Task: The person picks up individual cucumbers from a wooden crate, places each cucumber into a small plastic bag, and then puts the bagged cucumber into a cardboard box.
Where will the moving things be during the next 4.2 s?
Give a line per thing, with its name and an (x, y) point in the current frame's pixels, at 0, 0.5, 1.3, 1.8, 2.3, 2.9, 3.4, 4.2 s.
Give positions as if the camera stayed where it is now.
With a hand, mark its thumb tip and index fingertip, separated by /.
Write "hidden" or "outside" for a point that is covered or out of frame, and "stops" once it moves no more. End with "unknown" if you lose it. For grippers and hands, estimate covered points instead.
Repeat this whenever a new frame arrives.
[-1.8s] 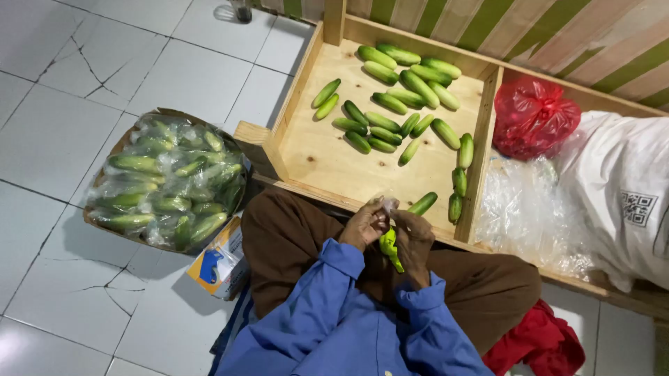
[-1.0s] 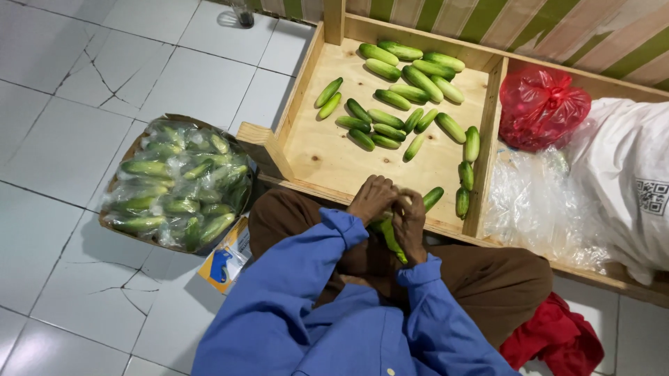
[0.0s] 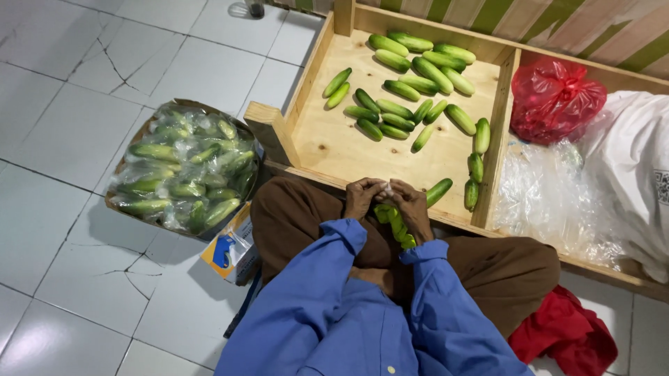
cucumber wrapped in clear plastic: (385, 198) (396, 197) (391, 194) (384, 189) (391, 193) (386, 195) (310, 188) (183, 170)
left hand: (387, 183)/(384, 182) (394, 191)/(393, 178) (385, 184)/(386, 184) (377, 177)/(382, 180) (388, 184)/(387, 181) (380, 189)/(382, 181) (283, 176)/(284, 171) (140, 161)/(143, 164)
right hand: (388, 194)/(388, 185) (394, 185)/(391, 190) (393, 183)/(392, 187) (379, 188)/(385, 177) (387, 188)/(389, 183) (385, 188)/(381, 182) (307, 184)/(306, 155) (196, 179)/(196, 168)

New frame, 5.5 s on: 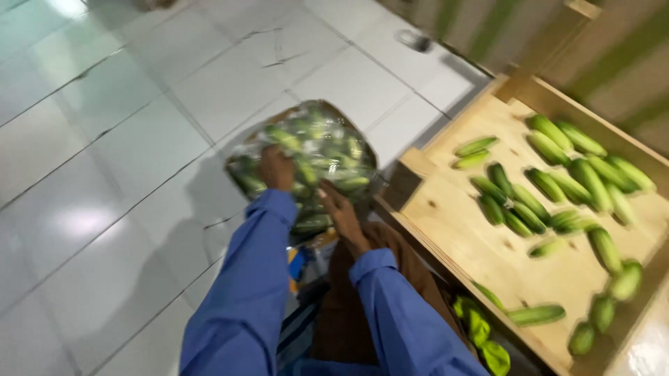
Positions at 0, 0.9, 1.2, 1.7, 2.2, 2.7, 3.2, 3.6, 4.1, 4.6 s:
cucumber wrapped in clear plastic: (304, 170) (319, 164) stops
green cucumber with pale tip: (546, 185) (546, 185) (546, 185) (546, 185) (546, 185) (540, 176) (525, 182) (508, 203) (493, 236) (493, 227)
slender green cucumber: (476, 146) (476, 146) (476, 146) (476, 146) (493, 150) (501, 163) (501, 165) (498, 184) (479, 222) (479, 220)
small yellow-green cucumber: (471, 160) (471, 160) (471, 160) (471, 160) (486, 158) (490, 171) (490, 172) (486, 191) (465, 227) (463, 232)
dark green cucumber: (500, 180) (500, 180) (500, 180) (500, 180) (500, 180) (499, 189) (502, 189) (494, 208) (479, 241) (482, 238)
short green cucumber: (488, 189) (488, 189) (488, 189) (488, 189) (488, 189) (481, 200) (480, 201) (473, 221) (450, 254) hidden
short dark green cucumber: (491, 209) (491, 209) (491, 209) (491, 209) (491, 209) (480, 213) (482, 212) (469, 221) (432, 217) (429, 218)
pale green cucumber: (531, 203) (531, 203) (531, 203) (531, 203) (521, 189) (527, 189) (517, 192) (504, 210) (488, 245) (488, 241)
green cucumber: (528, 217) (528, 217) (528, 217) (515, 204) (518, 202) (525, 209) (516, 217) (503, 234) (485, 274) (482, 261)
small green cucumber: (516, 223) (516, 223) (516, 223) (513, 212) (515, 206) (530, 216) (510, 207) (497, 231) (479, 262) (479, 255)
left hand: (284, 156)/(283, 152) (463, 234)/(465, 227) (470, 202)/(468, 186) (482, 167)/(477, 140) (491, 163)/(489, 142) (490, 179)/(498, 155) (491, 181)/(497, 158) (486, 199)/(491, 175) (462, 234)/(472, 211) (462, 240)/(470, 214)
right hand: (318, 189)/(318, 180) (494, 246)/(508, 241) (509, 236)/(539, 228) (500, 213)/(529, 190) (511, 207)/(531, 194) (530, 186)/(556, 179) (541, 198)/(545, 182) (519, 221)/(522, 204) (508, 250)/(507, 231) (498, 256)/(511, 236)

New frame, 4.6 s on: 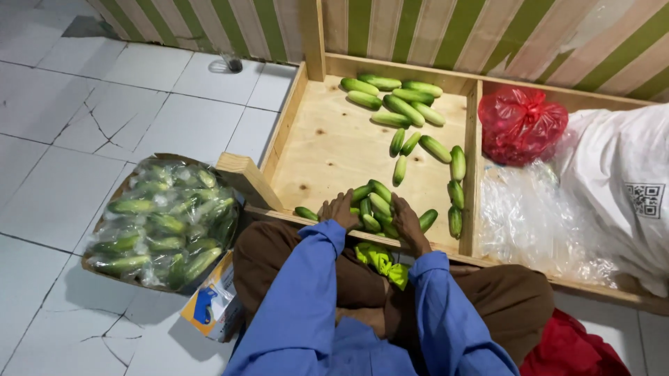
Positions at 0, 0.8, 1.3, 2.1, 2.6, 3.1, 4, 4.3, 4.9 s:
green cucumber with pale tip: (380, 191) (385, 194) (391, 194) (382, 207) (369, 199) (349, 209) (374, 232) (395, 261) (398, 251)
neon yellow cloth: (382, 263) (382, 263) (382, 263) (382, 263) (376, 260) (383, 261) (371, 279) (403, 230) (404, 271)
small yellow-green cucumber: (352, 211) hidden hidden (338, 219) stops
pale green cucumber: (379, 205) (380, 207) (384, 206) (388, 210) stops
left hand: (356, 217)/(351, 192) (355, 203)/(354, 200) (359, 210)/(359, 199) (377, 219)/(379, 195) (376, 210)/(364, 195) (339, 200)/(344, 191) (364, 225)/(372, 217) (403, 242)/(398, 225) (412, 244)/(409, 226)
right hand: (394, 212)/(393, 190) (391, 207)/(398, 199) (401, 207)/(404, 196) (390, 215)/(390, 203) (376, 255)/(390, 252) (388, 264)/(389, 254) (384, 287)/(376, 273) (416, 232)/(417, 221) (414, 283)/(412, 269)

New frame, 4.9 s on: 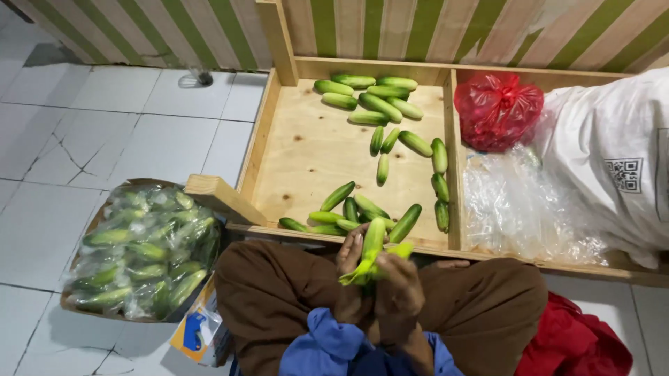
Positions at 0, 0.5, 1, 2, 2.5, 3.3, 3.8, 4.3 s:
green cucumber with pale tip: (372, 245) (386, 261) (358, 231) (475, 229) (463, 223) (355, 205) (346, 218) (403, 203)
small clear plastic bag: hidden hidden hidden (510, 206) (524, 183) (360, 171) (343, 180) (335, 204)
neon yellow cloth: (374, 265) (382, 321) (382, 305) (367, 297) stops
left hand: (381, 238)/(378, 220) (387, 245)/(384, 226) (351, 215)/(359, 217) (493, 215)/(489, 230) (468, 205)/(476, 217) (347, 188)/(363, 181) (328, 204)/(337, 189) (326, 204)/(331, 199)
right hand: (384, 276)/(380, 263) (384, 253)/(376, 263) (385, 277)/(377, 257) (496, 221)/(497, 218) (541, 211)/(536, 202) (427, 224)/(444, 205) (346, 223)/(345, 218) (374, 215)/(391, 204)

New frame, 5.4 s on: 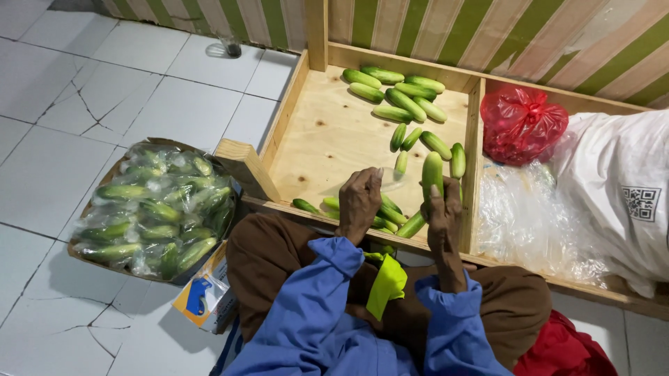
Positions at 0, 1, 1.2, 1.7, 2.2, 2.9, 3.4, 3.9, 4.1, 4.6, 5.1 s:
green cucumber with pale tip: (433, 184) (399, 180) (389, 188) (395, 190) (403, 201) (401, 200) (396, 204) (395, 205) (397, 208) (393, 212) (383, 225)
small clear plastic bag: (387, 179) (406, 170) (402, 173) (405, 180) (400, 191) (400, 193) (400, 196) (396, 200) (399, 202) (396, 208) (386, 219)
left hand: (379, 170)/(380, 172) (401, 157)/(406, 171) (399, 162)/(401, 165) (399, 168)/(401, 171) (395, 174)/(392, 171) (406, 171)/(399, 173) (413, 171)/(413, 173) (405, 180)/(405, 177) (408, 180)/(412, 186) (408, 182)/(414, 177) (417, 204)/(421, 167)
right hand: (433, 187)/(427, 183) (414, 185)/(416, 179) (418, 181)/(416, 184) (424, 174)/(429, 164) (424, 176)/(424, 172) (421, 176)/(421, 166) (410, 179)/(422, 170) (416, 176)/(423, 174) (417, 177)/(421, 175) (412, 183)/(419, 178) (401, 207)/(411, 170)

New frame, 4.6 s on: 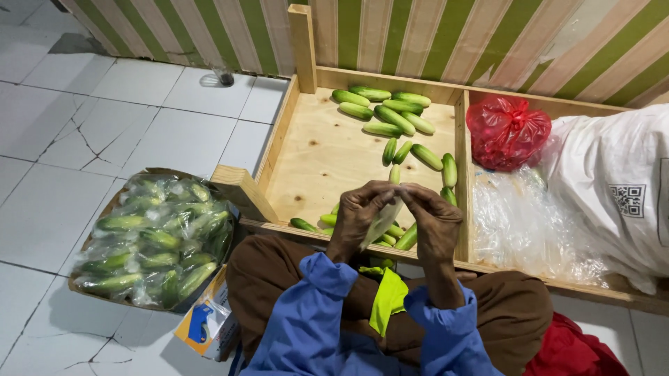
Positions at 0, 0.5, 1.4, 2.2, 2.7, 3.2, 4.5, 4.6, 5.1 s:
green cucumber with pale tip: (380, 222) (371, 235) (370, 236) (370, 236) (359, 206) (367, 232) (357, 230) stops
small clear plastic bag: (383, 218) (373, 230) (373, 230) (372, 232) (360, 202) (368, 237) (355, 227) stops
left hand: (393, 192)/(398, 187) (402, 213)/(403, 177) (396, 207)/(396, 201) (396, 202)/(395, 200) (351, 188)/(355, 190) (366, 242)/(373, 252) (351, 222)/(355, 213) (350, 222)/(352, 214) (352, 223)/(348, 218)
right hand: (397, 193)/(402, 188) (386, 217)/(393, 180) (397, 205)/(400, 198) (395, 206)/(398, 198) (376, 191)/(381, 184) (381, 274)/(384, 270) (359, 218)/(359, 214) (357, 218)/(360, 212) (351, 230)/(351, 219)

